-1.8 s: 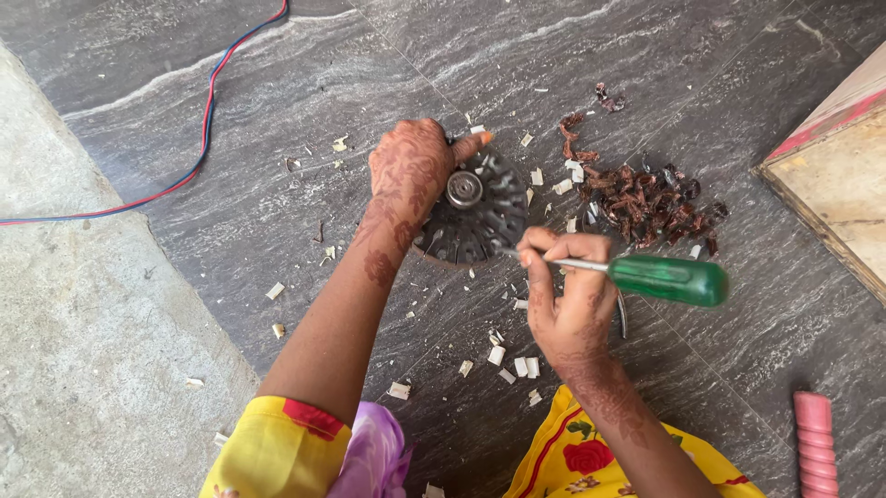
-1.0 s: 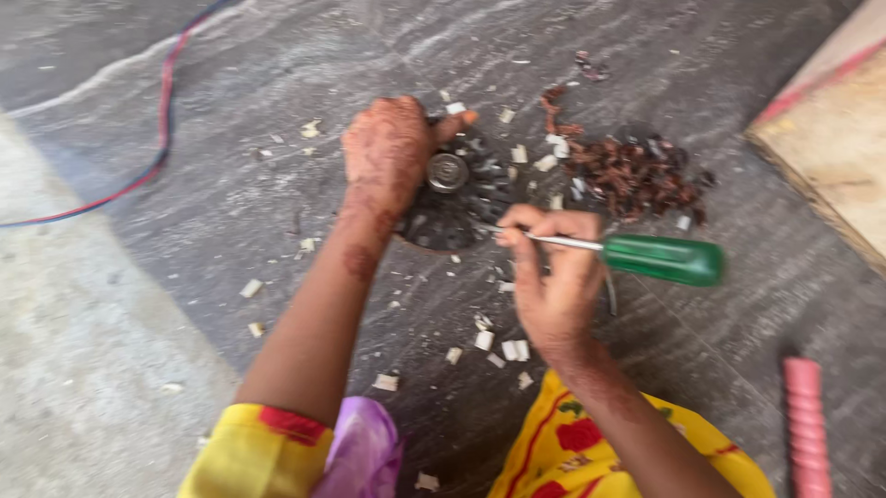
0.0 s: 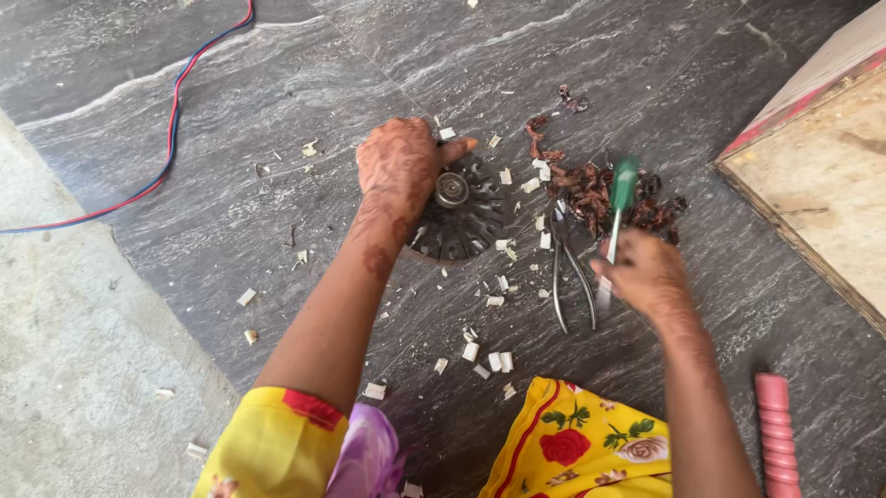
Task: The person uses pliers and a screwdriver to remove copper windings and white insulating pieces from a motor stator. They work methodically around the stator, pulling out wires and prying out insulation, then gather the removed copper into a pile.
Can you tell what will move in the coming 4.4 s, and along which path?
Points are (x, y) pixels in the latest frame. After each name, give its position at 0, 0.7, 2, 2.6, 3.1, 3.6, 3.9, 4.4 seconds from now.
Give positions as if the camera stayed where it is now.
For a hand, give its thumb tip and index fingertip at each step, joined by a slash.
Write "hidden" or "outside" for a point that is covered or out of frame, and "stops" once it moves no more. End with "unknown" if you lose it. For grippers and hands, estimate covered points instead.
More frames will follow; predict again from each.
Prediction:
round dark motor stator: (453, 208) (304, 223) (165, 266) (170, 260) (169, 263) (190, 271) (240, 263) (239, 265)
green-handled screwdriver: (617, 214) (643, 285) stops
bunch of copper wire scraps: (609, 198) (609, 198) (609, 198) (609, 198) (609, 198) (575, 196) (574, 197) (565, 195)
left hand: (476, 148)/(426, 158) (299, 155)/(256, 182) (169, 196)/(123, 213) (179, 191)/(134, 198) (177, 195)/(131, 204) (205, 208)/(155, 208) (272, 208)/(226, 205) (274, 208)/(229, 205)
right hand: (594, 267)/(605, 258) (569, 307)/(591, 305) outside outside (504, 243)/(512, 207) (611, 196)/(633, 176) (626, 270)/(662, 222) (558, 199)/(620, 144)

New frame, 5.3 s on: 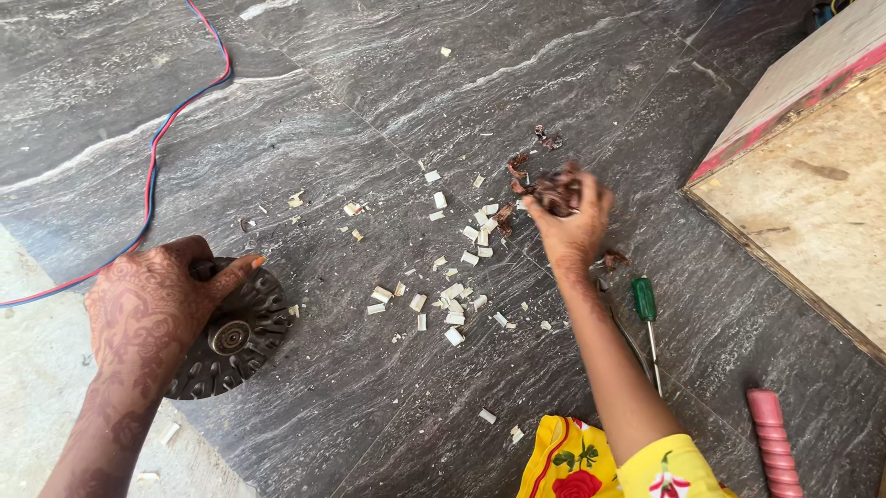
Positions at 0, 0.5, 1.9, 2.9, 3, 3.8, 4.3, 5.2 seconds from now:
round dark motor stator: (228, 333) (230, 332) (424, 346) (438, 340) (440, 337) (446, 335) (427, 339) (430, 333)
bunch of copper wire scraps: (556, 194) (532, 198) (573, 188) (545, 138) (544, 143) (512, 147) (597, 172) (617, 160)
left hand: (259, 270)/(209, 274) (262, 268)/(212, 270) (464, 310)/(425, 295) (469, 308)/(431, 297) (470, 308)/(429, 303) (478, 302)/(442, 291) (465, 309)/(427, 295) (462, 298)/(423, 289)
right hand: (521, 204)/(567, 178) (508, 220)/(543, 182) (557, 219)/(574, 182) (538, 168)/(553, 138) (540, 172)/(554, 148) (508, 175)/(522, 149) (581, 195)/(610, 175) (588, 174)/(614, 155)

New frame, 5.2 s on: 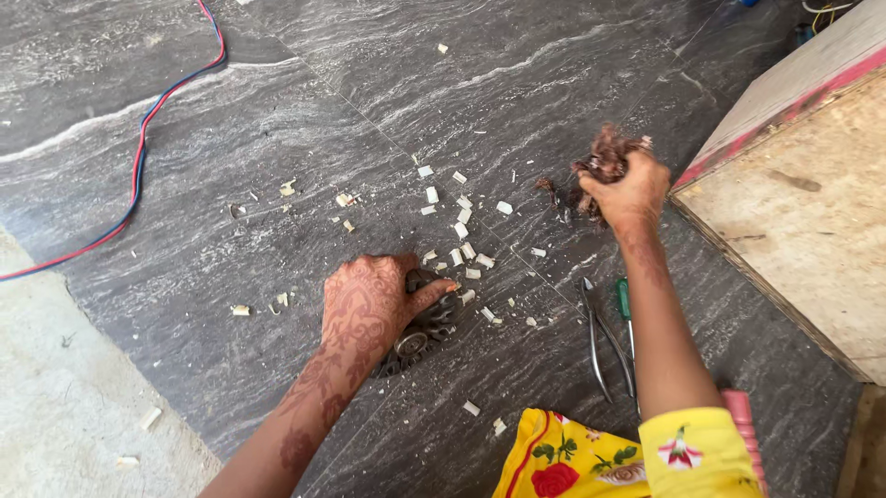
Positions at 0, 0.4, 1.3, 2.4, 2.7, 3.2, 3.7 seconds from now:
round dark motor stator: (418, 325) (419, 327) (410, 312) (410, 312) (410, 312) (410, 312) (411, 305)
green-handled screwdriver: (627, 315) (627, 315) (627, 315) (564, 360) (566, 336) hidden hidden
metal pliers: (601, 336) (601, 336) (601, 336) (605, 404) (599, 328) (466, 173) (399, 245)
bunch of copper wire scraps: (606, 163) (549, 176) (696, 234) (712, 228) (717, 226) (704, 225) (623, 239)
left hand: (452, 290)/(413, 280) (454, 290)/(418, 281) (561, 310)/(613, 310) (586, 400)/(599, 389) (594, 323)/(578, 324) (500, 215)/(493, 146) (420, 271)/(392, 265)
right hand: (578, 176)/(603, 158) (532, 211)/(557, 182) (717, 210)/(702, 193) (744, 207)/(723, 186) (755, 205)/(733, 186) (744, 201)/(719, 180) (647, 215)/(630, 196)

